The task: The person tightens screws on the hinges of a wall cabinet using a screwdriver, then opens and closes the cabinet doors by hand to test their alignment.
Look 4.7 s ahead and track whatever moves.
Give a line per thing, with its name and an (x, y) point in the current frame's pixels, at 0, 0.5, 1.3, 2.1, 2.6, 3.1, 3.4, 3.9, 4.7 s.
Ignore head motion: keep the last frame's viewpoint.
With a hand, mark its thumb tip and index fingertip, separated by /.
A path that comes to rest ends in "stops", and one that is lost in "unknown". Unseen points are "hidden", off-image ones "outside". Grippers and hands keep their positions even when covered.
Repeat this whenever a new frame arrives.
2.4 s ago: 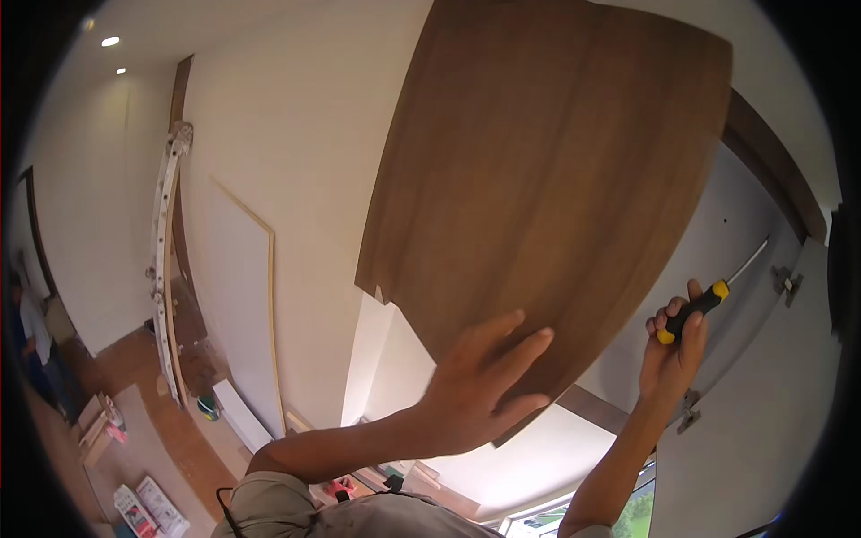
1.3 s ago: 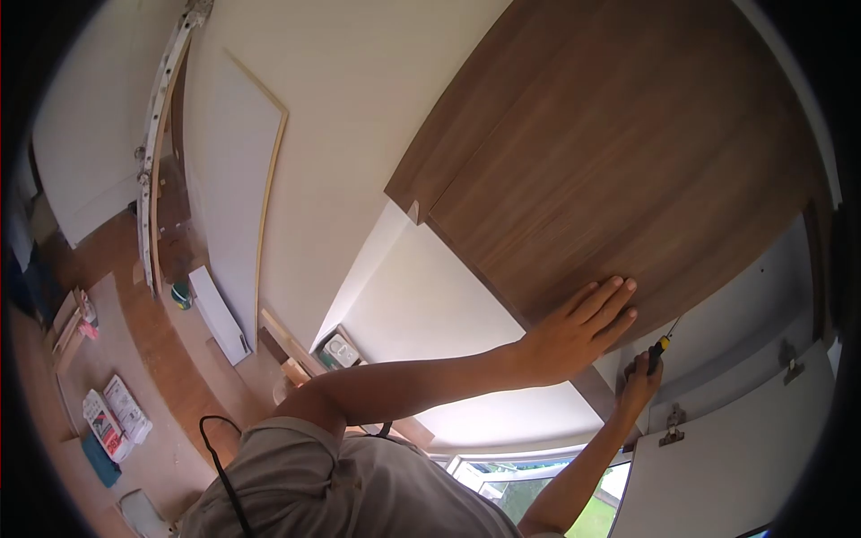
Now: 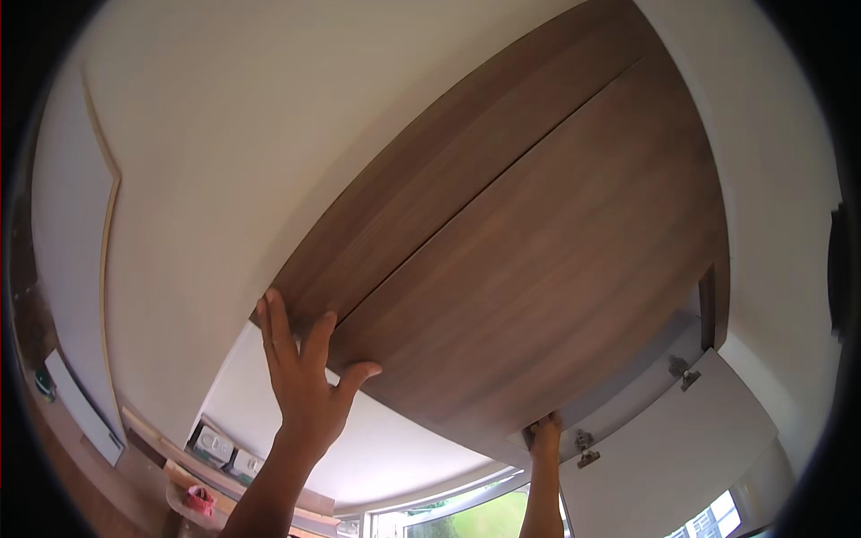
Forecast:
black and yellow screwdriver: hidden (550, 402) (567, 399) (570, 398) (574, 397) (635, 262) (636, 207) (633, 203) (637, 197)
wood-grain cabinet door: (558, 269) (558, 269) (558, 269) (620, 304) (575, 153) (520, 50) stops
left hand: (375, 364)/(329, 310) (373, 362)/(338, 315) (553, 407)/(586, 369) (608, 464)/(677, 438) unknown
right hand: (541, 400)/(540, 397) (544, 401)/(540, 401) (560, 409)/(552, 405) (562, 409)/(553, 407) (569, 411)/(561, 401) (632, 290)/(638, 272) (639, 235)/(645, 218) (635, 234)/(642, 214) (657, 210)/(636, 212)

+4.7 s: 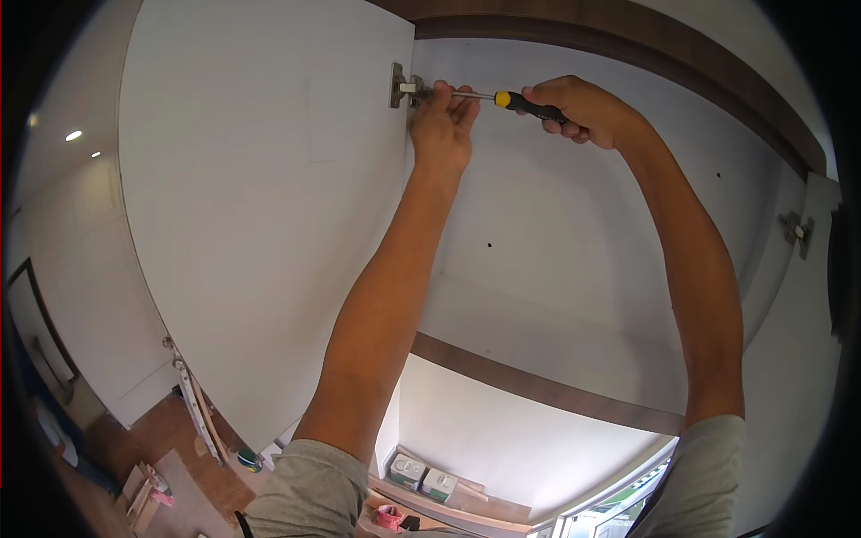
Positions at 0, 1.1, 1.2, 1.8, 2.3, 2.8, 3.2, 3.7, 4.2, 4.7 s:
black and yellow screwdriver: (502, 98) (699, 288) (708, 303) (712, 321) (705, 327) (706, 343) (613, 356) (606, 353) (638, 370) (622, 387)
wood-grain cabinet door: (262, 195) (517, 209) (515, 205) (504, 200) (512, 211) stops
left hand: (438, 81)/(451, 83) (533, 473)/(535, 405) (557, 450)/(565, 388) (563, 398)/(572, 348) (558, 383)/(563, 341) (448, 356)/(426, 344) (397, 320)/(400, 329) (388, 331)/(392, 334) (403, 336)/(377, 321) (404, 337)/(378, 331)
right hand: (526, 88)/(529, 104) (701, 309)/(680, 290) (708, 322)/(688, 306) (699, 335)/(693, 322) (690, 345)/(687, 329) (683, 346)/(686, 348) (580, 362)/(591, 348) (575, 358)/(584, 352) (615, 368)/(622, 369) (602, 380)/(610, 377)

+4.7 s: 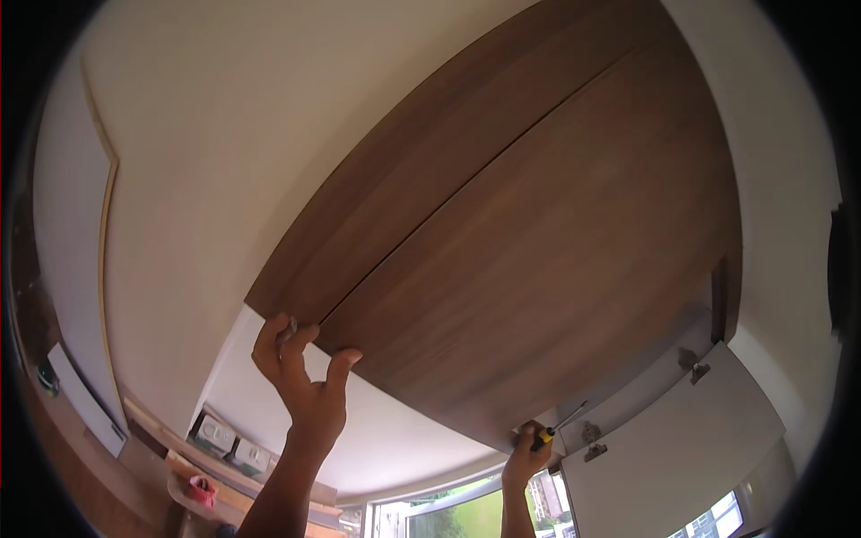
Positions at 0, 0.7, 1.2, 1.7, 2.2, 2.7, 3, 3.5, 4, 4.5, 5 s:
black and yellow screwdriver: (548, 434) (538, 436) (534, 435) (619, 537) outside (633, 505) (618, 493) (621, 488) (622, 482) (617, 484) (590, 483)
wood-grain cabinet door: (673, 451) (673, 451) (673, 451) (673, 451) (669, 464) (641, 407) (633, 385) (635, 368) (639, 377) (628, 392) (658, 380)
left hand: (349, 347)/(314, 328) (354, 348)/(316, 329) (350, 348)/(311, 321) (512, 431)/(540, 398) (536, 512)/(555, 487) (518, 510)/(506, 484) (503, 483)/(486, 468) (503, 437)/(473, 437) (516, 434)/(489, 438) (513, 433)/(493, 447) (502, 433)/(486, 435)
right hand: (533, 425)/(531, 421) (522, 427)/(525, 423) (525, 430)/(532, 427) (614, 512)/(616, 508) outside (618, 517)/(605, 488) (605, 496)/(593, 477) (608, 489)/(600, 477) (608, 484)/(600, 476) (605, 485)/(595, 476) (579, 482)/(572, 477)

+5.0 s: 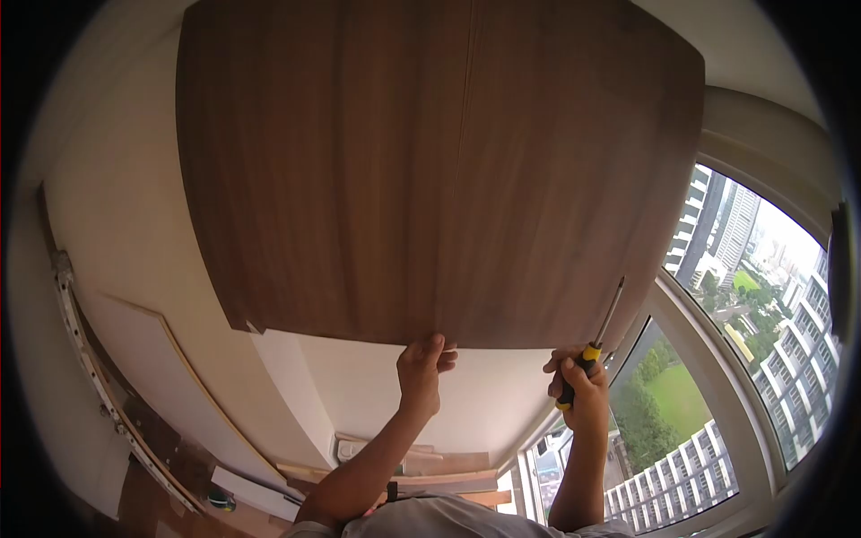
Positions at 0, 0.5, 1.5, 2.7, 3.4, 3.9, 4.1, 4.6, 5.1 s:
black and yellow screwdriver: (592, 352) (566, 352) (574, 362) (540, 377) (595, 434) (630, 470) (633, 468) (515, 415) (477, 360)
wood-grain cabinet door: (336, 161) (336, 161) (336, 161) (336, 161) (336, 161) (336, 161) (336, 161) (336, 161) (343, 255)
wood-grain cabinet door: (579, 175) (579, 175) (579, 175) (561, 234) (658, 306) (713, 323) (703, 319) (670, 348) (670, 348)
left hand: (439, 330)/(441, 339) (440, 333)/(442, 340) (410, 326)/(423, 333) (449, 353)/(452, 354) (532, 494)/(536, 475) (541, 429)/(545, 405) (474, 350)/(468, 329) (382, 355)/(381, 353) (360, 415)/(315, 386)
right hand: (567, 357)/(560, 353) (543, 357)/(538, 354) (549, 368)/(541, 363) (517, 367)/(515, 360) (599, 449)/(586, 427) (653, 455)/(649, 434) (658, 450)/(649, 426) (480, 414)/(477, 393) (436, 376)/(430, 361)

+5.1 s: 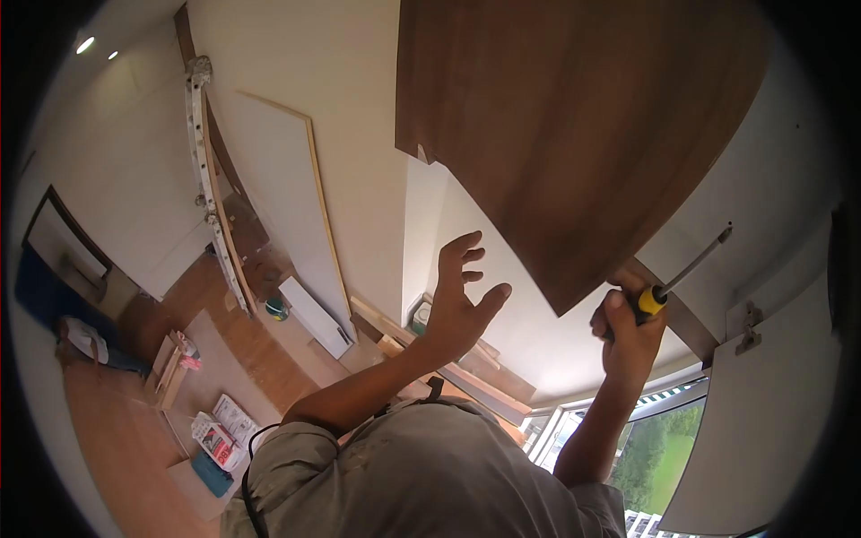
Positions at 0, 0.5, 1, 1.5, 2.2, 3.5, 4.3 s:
black and yellow screwdriver: (654, 297) (501, 275) (559, 160) (542, 130) (541, 127) (541, 124) (676, 172)
wood-grain cabinet door: (585, 121) (317, 92) (303, 68) (303, 68) (303, 68) (303, 68) (341, 86)
left hand: (505, 286)/(477, 235) (371, 245)/(367, 237) (459, 206)/(472, 198) (494, 106)/(504, 100) (487, 102)/(492, 96) (471, 189)/(483, 180) (353, 272)/(392, 288)
right hand: (613, 289)/(609, 271) (466, 301)/(460, 276) (577, 179)/(579, 159) (562, 144)/(559, 126) (559, 129)/(554, 129) (560, 145)/(561, 133) (676, 195)/(682, 185)

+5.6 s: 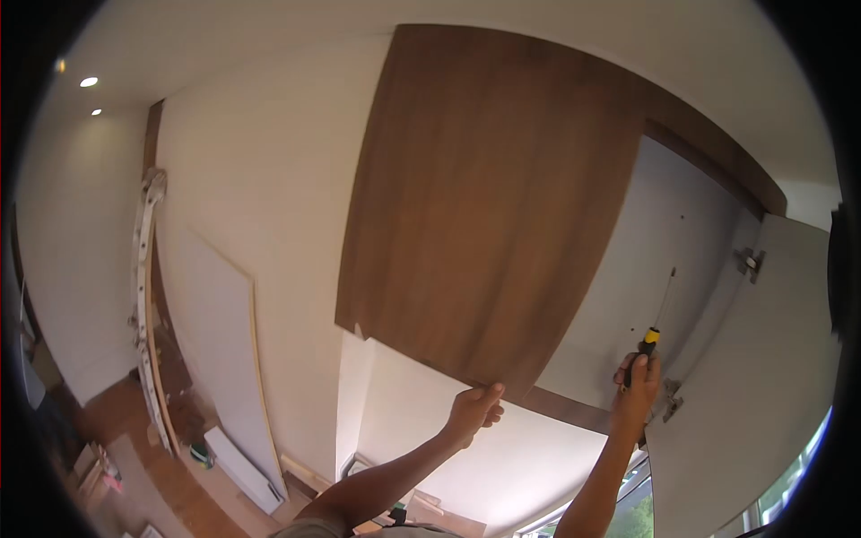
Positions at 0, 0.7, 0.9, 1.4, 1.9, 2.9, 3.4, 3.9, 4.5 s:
black and yellow screwdriver: (652, 335) (661, 347) (666, 359) (720, 408) (701, 397) (657, 372) (644, 360) (648, 370) (638, 373)
wood-grain cabinet door: (747, 377) (747, 377) (747, 377) (747, 377) (753, 371) (692, 291) (681, 287) (676, 282) (672, 284)
left hand: (501, 381)/(498, 401) (577, 176)/(572, 112) (581, 162)/(571, 101) (592, 154)/(566, 88) (474, 143)/(425, 108) (588, 365)/(596, 291) (570, 383)/(574, 330) (561, 355)/(542, 295) (562, 342)/(543, 291)
right hand: (647, 350)/(640, 344) (648, 357)/(647, 353) (650, 366)/(652, 363) (697, 406)/(695, 395) unknown

